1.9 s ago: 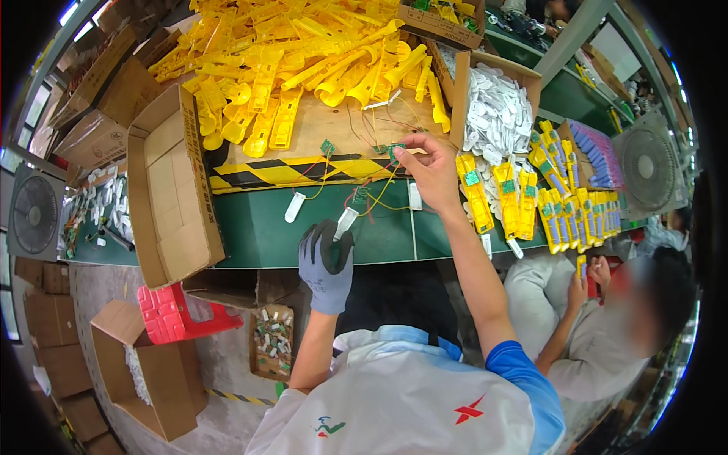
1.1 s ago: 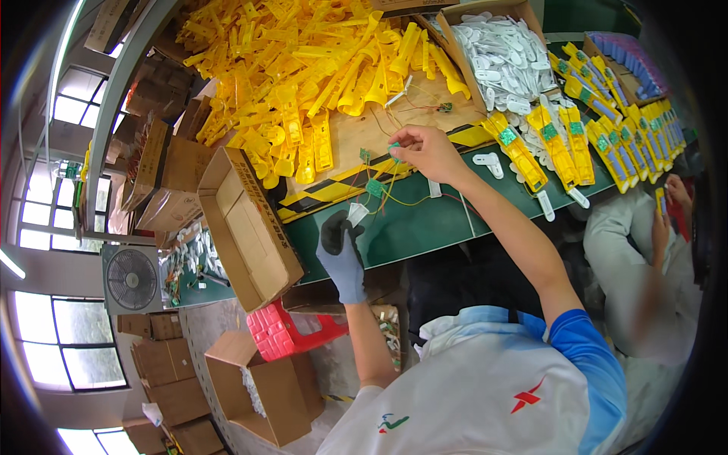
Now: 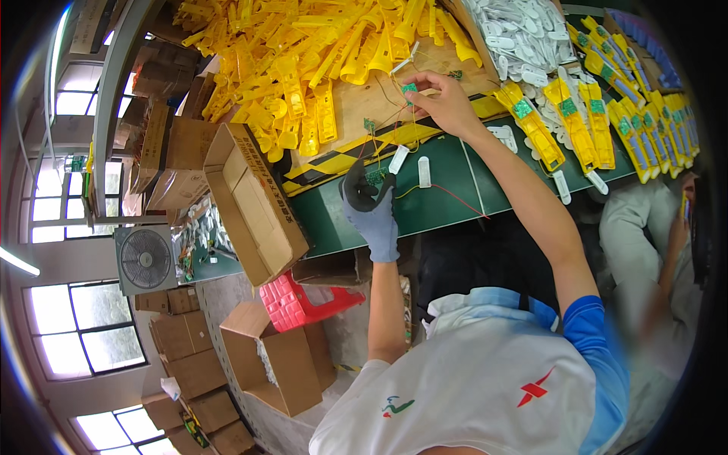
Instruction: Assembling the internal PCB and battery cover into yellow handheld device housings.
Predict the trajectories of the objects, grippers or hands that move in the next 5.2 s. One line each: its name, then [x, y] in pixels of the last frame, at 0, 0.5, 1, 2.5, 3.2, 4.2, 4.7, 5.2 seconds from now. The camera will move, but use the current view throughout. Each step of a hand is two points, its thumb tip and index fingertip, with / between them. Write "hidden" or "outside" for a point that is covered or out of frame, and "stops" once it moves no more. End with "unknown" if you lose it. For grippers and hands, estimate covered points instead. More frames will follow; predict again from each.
green circuit board with wires and white tab: [409, 88] [423, 73] [426, 74] [410, 110] [447, 140] [414, 186] [428, 196] [442, 194]
left hand: [391, 182]/[361, 167] [367, 177]/[358, 172] [360, 182]/[353, 178] [372, 295]/[367, 288] [424, 209]/[422, 183] [398, 231]/[398, 204] [382, 224]/[383, 209] [418, 226]/[411, 205]
right hand: [408, 95]/[405, 86] [423, 80]/[420, 66] [426, 83]/[422, 66] [415, 123]/[406, 95] [453, 161]/[429, 124] [426, 209]/[436, 182] [436, 219]/[445, 196] [440, 210]/[453, 189]

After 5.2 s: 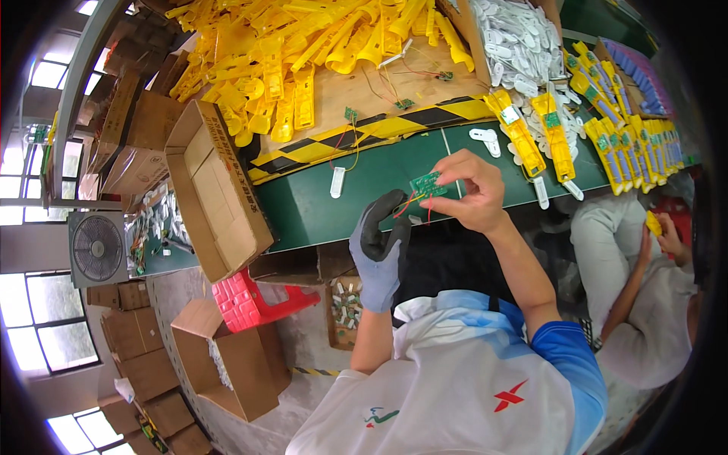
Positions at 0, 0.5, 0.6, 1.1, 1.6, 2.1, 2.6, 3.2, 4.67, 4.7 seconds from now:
green circuit board with wires and white tab: [428, 187] [406, 203] [409, 206] [422, 233] [413, 251] [426, 218] [415, 223] [400, 262] [393, 212] [393, 212]
yellow plastic housing: [283, 118] [283, 118] [283, 118] [283, 118] [283, 118] [283, 118] [267, 116] [387, 252] [395, 227] [394, 226]
left hand: [398, 220]/[391, 197] [389, 206]/[382, 204] [393, 209]/[387, 207] [406, 235]/[399, 232] [404, 262]/[394, 255] [314, 150]/[272, 141] [270, 138]/[256, 136] [349, 229]/[356, 216] [388, 219]/[389, 213] [386, 219]/[387, 213]
right hand: [425, 203]/[442, 181] [419, 208]/[417, 190] [423, 207]/[418, 192] [433, 235]/[431, 224] [422, 252]/[421, 242] [436, 218]/[438, 211] [428, 222]/[429, 215] [409, 257]/[410, 250] [405, 207]/[409, 203] [406, 205]/[410, 203]

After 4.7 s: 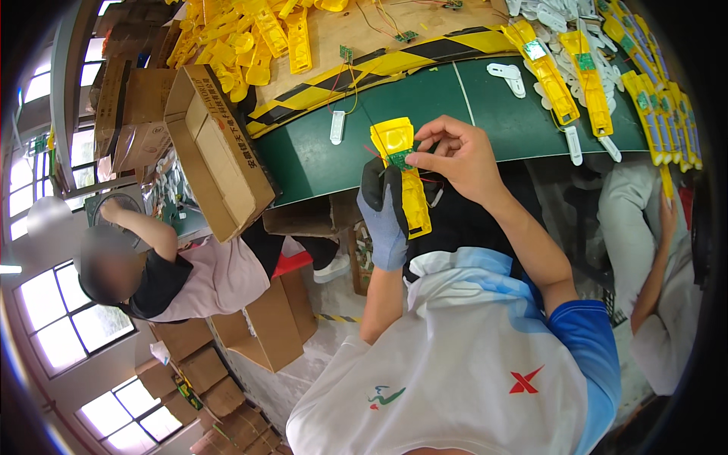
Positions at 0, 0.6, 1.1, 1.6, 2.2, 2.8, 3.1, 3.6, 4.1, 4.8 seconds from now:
green circuit board with wires and white tab: [402, 160] [404, 157] [397, 165] [412, 134] [441, 113] [439, 113] [442, 112] [443, 109] [443, 109] [439, 114]
yellow plastic housing: [404, 176] [406, 174] [406, 175] [419, 148] [430, 130] stops
white plastic battery cover: [500, 71] [500, 71] [500, 71] [501, 70] [452, 114] [463, 104] [458, 102] [446, 119] [441, 114] [435, 114]
left hand: [395, 168]/[397, 161] [391, 163]/[398, 157] [400, 163]/[389, 148] [418, 132]/[411, 120] [420, 116]/[416, 103] [415, 117]/[412, 104] [418, 116]/[413, 104] [420, 114]/[415, 100] [426, 118]/[411, 103] [425, 122]/[414, 109]
right hand: [416, 152]/[421, 150] [419, 155]/[426, 162] [420, 160]/[426, 163] [510, 81]/[511, 69] [449, 120]/[446, 99] [459, 106]/[457, 89] [457, 100]/[454, 86] [448, 122]/[435, 103] [446, 125]/[435, 91] [445, 126]/[436, 108]

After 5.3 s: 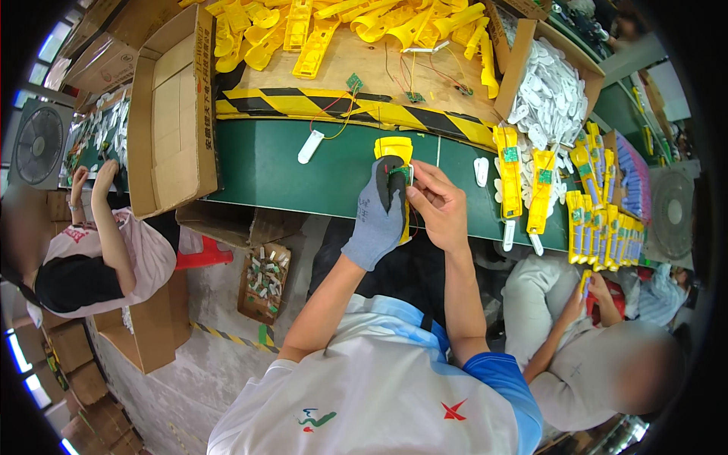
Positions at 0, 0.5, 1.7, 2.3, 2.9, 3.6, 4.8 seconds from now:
green circuit board with wires and white tab: [406, 174] [403, 174] [437, 183] [561, 192] [553, 176] [553, 176] hidden
yellow plastic housing: [398, 188] [397, 190] [470, 195] [571, 208] [561, 197] stops
bunch of yellow housings with purple batteries: hidden hidden [595, 236] [595, 236] [588, 224] [579, 210] outside
left hand: [401, 181]/[399, 164] [398, 178]/[397, 167] [475, 195]/[453, 146] [412, 212]/[423, 186] [412, 211]/[423, 187] [414, 213]/[425, 189] [421, 192]/[424, 172]
right hand: [409, 191]/[410, 163] [411, 184]/[409, 160] [448, 248]/[476, 219] [551, 238]/[566, 235] [567, 243]/[580, 235] [560, 229]/[576, 219] [374, 443]/[377, 453]

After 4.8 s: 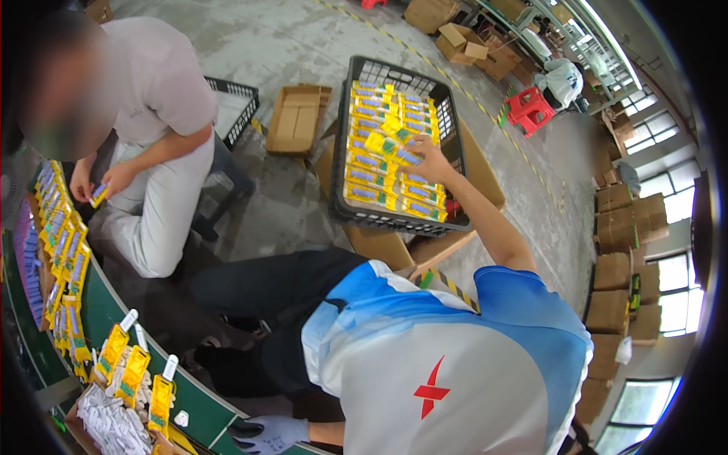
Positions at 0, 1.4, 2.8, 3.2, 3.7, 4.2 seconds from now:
bunch of yellow housings with purple batteries: [394, 146] [371, 168] [368, 184] [410, 168] [418, 217] [416, 216]
right hand: [402, 168]/[407, 148] [374, 204]/[369, 183] [376, 209]/[367, 202] [415, 188]/[413, 164] [428, 227]/[415, 214] [427, 226]/[421, 213]

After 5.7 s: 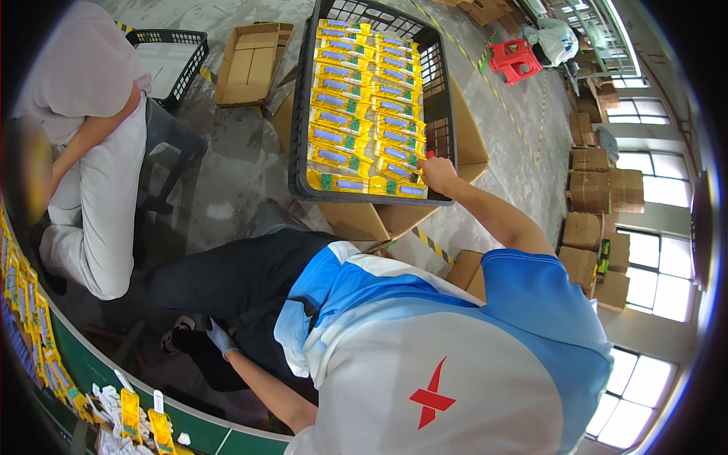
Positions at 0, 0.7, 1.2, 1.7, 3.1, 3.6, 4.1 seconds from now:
right hand: [425, 178]/[424, 172] [404, 165]/[404, 151] [396, 165]/[390, 145] [417, 138]/[434, 128] [405, 176]/[405, 165] [402, 176]/[403, 161] [401, 191]/[396, 173]

